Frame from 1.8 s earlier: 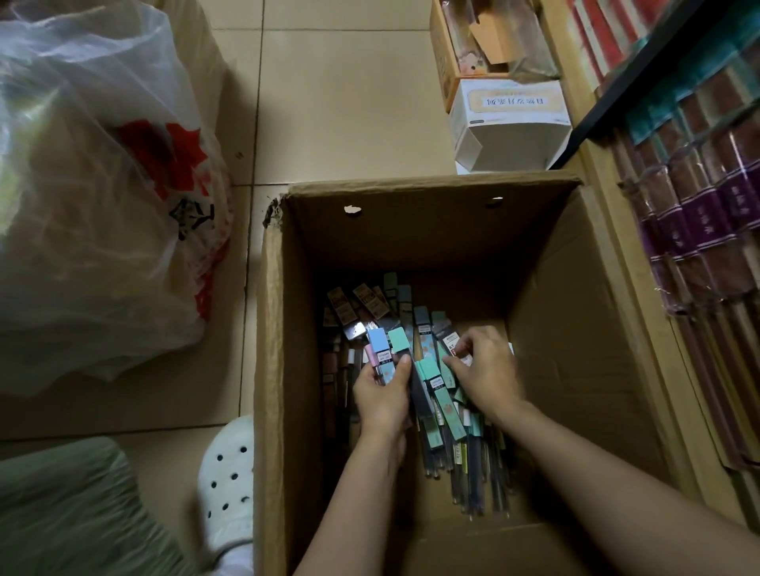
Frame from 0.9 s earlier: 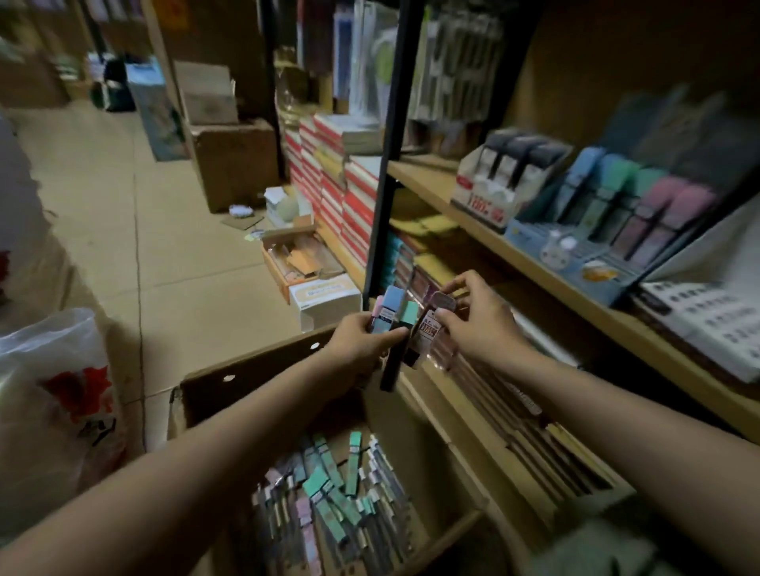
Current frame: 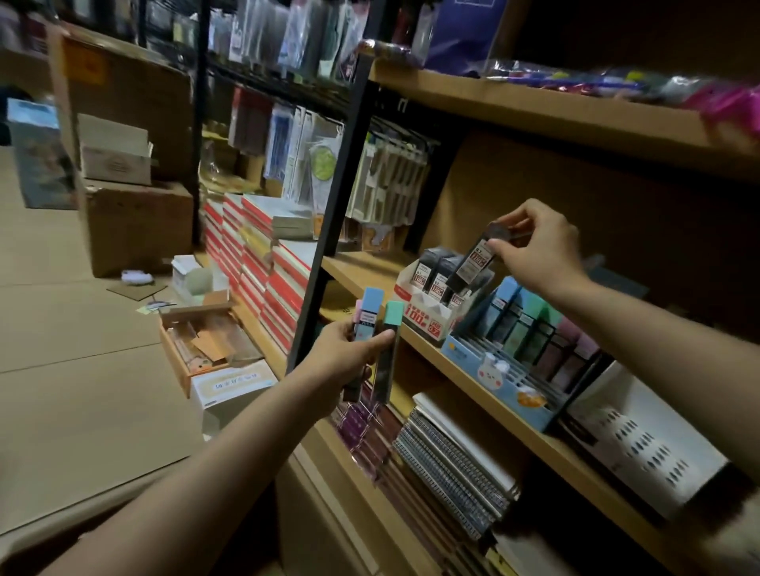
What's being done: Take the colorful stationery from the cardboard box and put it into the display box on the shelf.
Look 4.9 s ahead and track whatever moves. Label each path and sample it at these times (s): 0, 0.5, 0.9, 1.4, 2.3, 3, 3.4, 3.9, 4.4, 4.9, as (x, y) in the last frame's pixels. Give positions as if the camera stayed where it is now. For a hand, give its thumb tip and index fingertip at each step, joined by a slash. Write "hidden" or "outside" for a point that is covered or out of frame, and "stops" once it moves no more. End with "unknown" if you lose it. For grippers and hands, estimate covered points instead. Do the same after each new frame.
black pencil lead case: (476, 260) (459, 292) stops
green pencil lead case: (387, 348) (395, 348) (407, 356) (468, 371) (559, 322) (547, 333) (537, 347) stops
blue pencil lead case: (367, 321) (377, 325) (387, 329) (415, 361) (426, 372) (432, 373) (448, 367) (489, 328) (511, 309) (505, 320)
pink pencil lead case: (357, 314) (367, 319) (378, 323) (391, 338) (415, 367) (421, 371) (436, 365) (418, 365) (433, 376) (433, 370)
left hand: (391, 332)/(388, 327) (401, 335)/(399, 329) (412, 342)/(411, 338) (453, 376)/(455, 393) (440, 390)/(440, 368) (446, 389)/(440, 366) (451, 384)/(456, 364) (436, 365)/(442, 354) (440, 380)/(447, 370) (440, 371)/(444, 361)
right hand: (488, 239)/(497, 227) (463, 279)/(470, 266) (435, 306)/(436, 298) (474, 350)/(462, 340) (557, 295)/(562, 277) (544, 316)/(556, 303) (540, 305)/(556, 288) (496, 306)/(505, 286) (519, 281)/(524, 274) (513, 295)/(523, 283)

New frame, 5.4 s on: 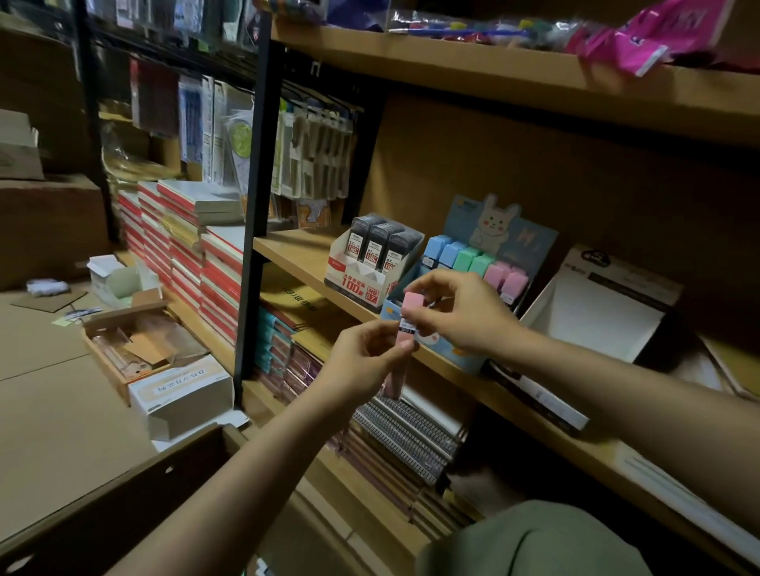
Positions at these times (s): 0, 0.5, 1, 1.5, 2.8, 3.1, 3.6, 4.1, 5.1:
pink pencil lead case: (404, 340) (503, 287) (492, 299) (491, 304) hidden hidden hidden hidden hidden
left hand: (412, 342)/(420, 335) (486, 374)/(483, 322) (474, 390)/(483, 338) (459, 378)/(460, 337) outside outside outside outside outside
right hand: (402, 313)/(406, 294) (495, 257)/(502, 248) (488, 275)/(494, 272) (491, 266)/(497, 243) outside outside outside outside outside

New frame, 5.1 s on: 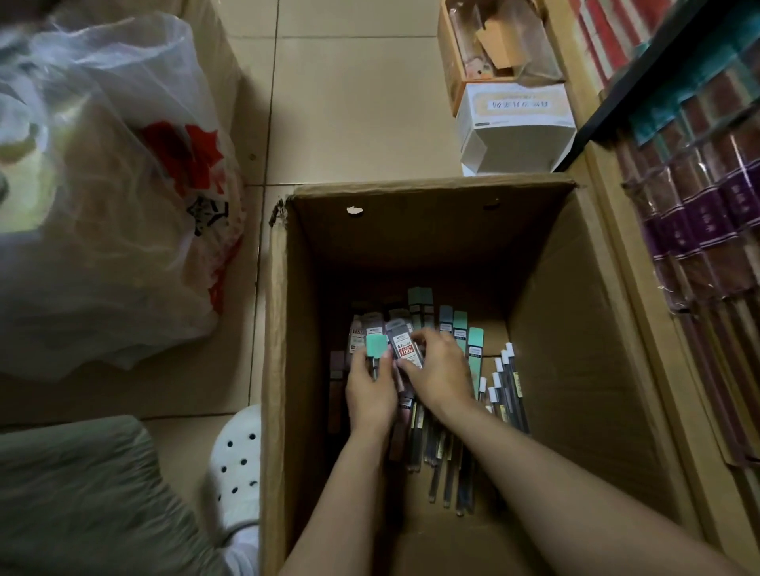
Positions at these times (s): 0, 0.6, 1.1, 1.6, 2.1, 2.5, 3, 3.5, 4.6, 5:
black pencil lead case: hidden (476, 356) outside hidden hidden hidden hidden hidden hidden hidden
black pencil lead case: (405, 350) (451, 346) outside hidden hidden hidden outside hidden hidden hidden
green pencil lead case: (376, 352) (421, 330) outside hidden hidden outside outside outside outside outside
left hand: (385, 351)/(385, 343) (431, 329)/(430, 325) outside unknown
right hand: (399, 355)/(412, 332) (460, 366)/(462, 348) outside unknown

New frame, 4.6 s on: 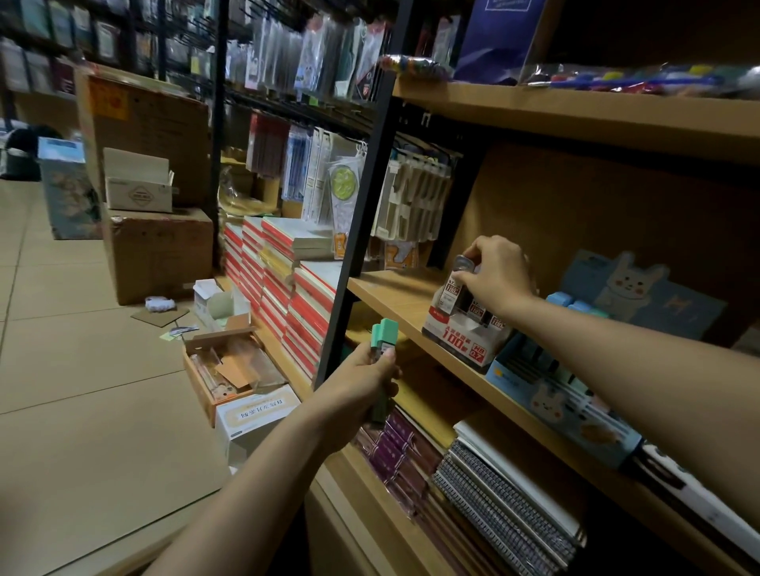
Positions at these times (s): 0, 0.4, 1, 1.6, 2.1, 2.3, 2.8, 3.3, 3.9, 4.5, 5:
green pencil lead case: (387, 350) (413, 374) (564, 364) (582, 346) (573, 353) (573, 349) (573, 349) (573, 349) (573, 349) (573, 349) hidden
green pencil lead case: (375, 344) (400, 364) (492, 413) (489, 424) (495, 428) (499, 422) (616, 339) (609, 355) (610, 357) (601, 362) hidden
left hand: (397, 347)/(400, 340) (421, 371)/(423, 350) (498, 394)/(514, 389) (491, 411)/(499, 408) (496, 412)/(505, 409) (502, 403)/(515, 398) (592, 408)/(572, 363) (574, 479)/(588, 401) (560, 468)/(589, 401) (563, 471)/(595, 403) outside
right hand: (455, 270)/(467, 260) (449, 303)/(446, 281) (580, 343)/(595, 322) (584, 326)/(598, 309) (575, 335)/(598, 316) (560, 334)/(568, 304) (625, 302)/(634, 290) (613, 317)/(623, 312) (611, 320)/(621, 318) (604, 337)/(613, 326) (422, 548)/(412, 523)

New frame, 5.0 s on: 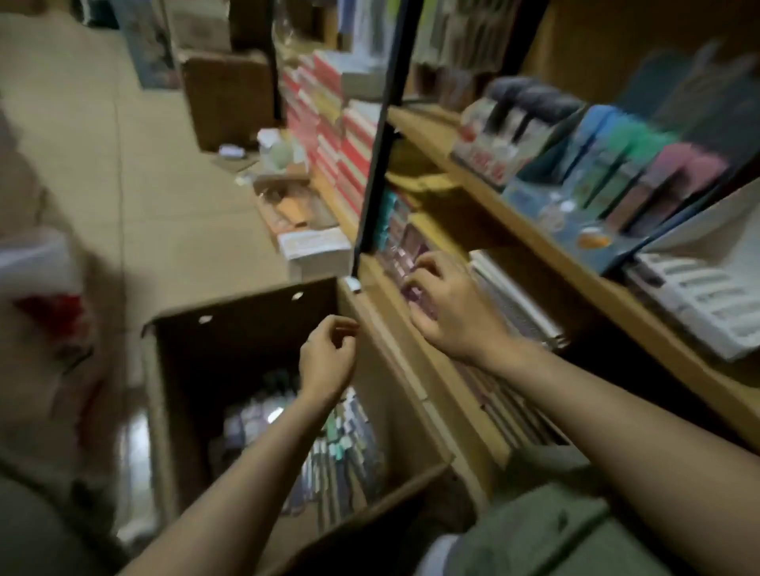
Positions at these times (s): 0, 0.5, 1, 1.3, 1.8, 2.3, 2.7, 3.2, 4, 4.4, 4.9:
blue pencil lead case: hidden (305, 397) (305, 397) (305, 397) (308, 402) (324, 406) (323, 410) (316, 400) (409, 292) (492, 252) (546, 217)
green pencil lead case: hidden (321, 398) (321, 398) (321, 398) (320, 394) (320, 390) (319, 390) (339, 368) (395, 304) (463, 263) (501, 232)
black pencil lead case: hidden hidden hidden hidden (261, 408) (275, 411) (286, 414) (308, 380) (362, 299) (451, 251) (489, 225)
black pencil lead case: hidden hidden hidden (282, 419) (281, 422) (272, 418) (273, 414) (259, 417) (352, 265) (438, 219) (475, 195)
left hand: (348, 340)/(361, 327) (285, 433)/(259, 419) (289, 422)/(268, 402) (289, 423)/(276, 415) (261, 423)/(254, 412) (288, 421)/(274, 417) (293, 423)/(275, 415) (275, 417)/(262, 421) (370, 285)/(371, 292) (465, 241)/(471, 246) (507, 219)/(513, 221)
right hand: (412, 302)/(408, 288) (323, 447)/(318, 402) (308, 422)/(310, 392) (312, 417)/(315, 402) (301, 419)/(307, 377) (321, 420)/(328, 372) (317, 423)/(324, 371) (314, 413)/(312, 379) (401, 298)/(408, 255) (481, 258)/(497, 216) (540, 210)/(563, 175)

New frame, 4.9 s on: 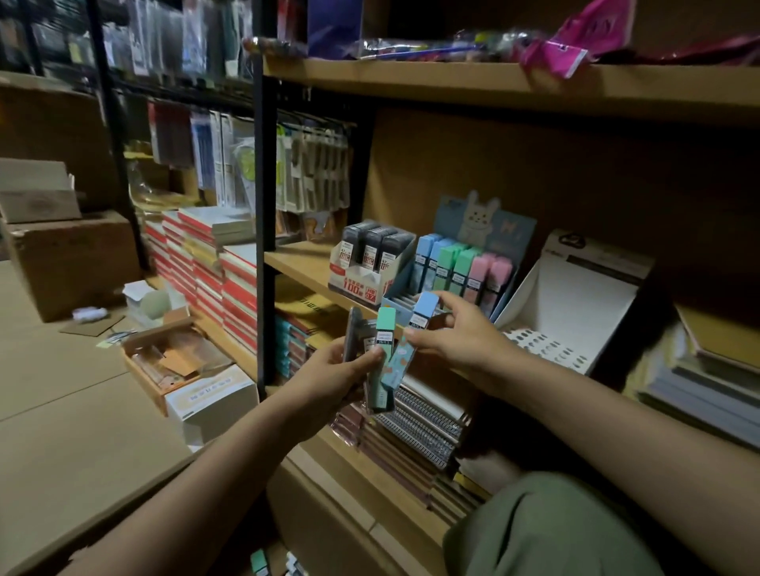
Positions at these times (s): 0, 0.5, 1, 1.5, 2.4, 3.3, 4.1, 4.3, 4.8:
blue pencil lead case: (410, 338) (441, 268) (401, 261) (393, 266) (373, 250) (373, 250) (373, 250) (373, 250) hidden
green pencil lead case: (382, 354) (382, 337) (342, 324) (344, 330) (419, 288) (428, 278) (406, 262) stops
black pencil lead case: (370, 356) (374, 339) (338, 321) (342, 327) (362, 344) (363, 349) (358, 337) (350, 317) (368, 233)
black pencil lead case: (351, 336) (358, 319) (324, 311) (327, 318) (335, 322) (338, 329) (331, 314) (318, 304) (305, 302)
left hand: (382, 350)/(388, 346) (384, 334)/(388, 330) (349, 321)/(350, 318) (353, 327)/(353, 324) (358, 333)/(365, 326) (362, 339)/(366, 333) (357, 326)/(364, 314) (338, 307)/(346, 309) (310, 291)/(315, 290)
right hand: (404, 336)/(410, 303) (457, 255)/(457, 242) (417, 238)/(419, 232) (414, 246)/(418, 240) (433, 275)/(448, 253) (435, 272)/(445, 253) (349, 303)/(346, 289) (345, 287)/(344, 273) (372, 208)/(375, 198)

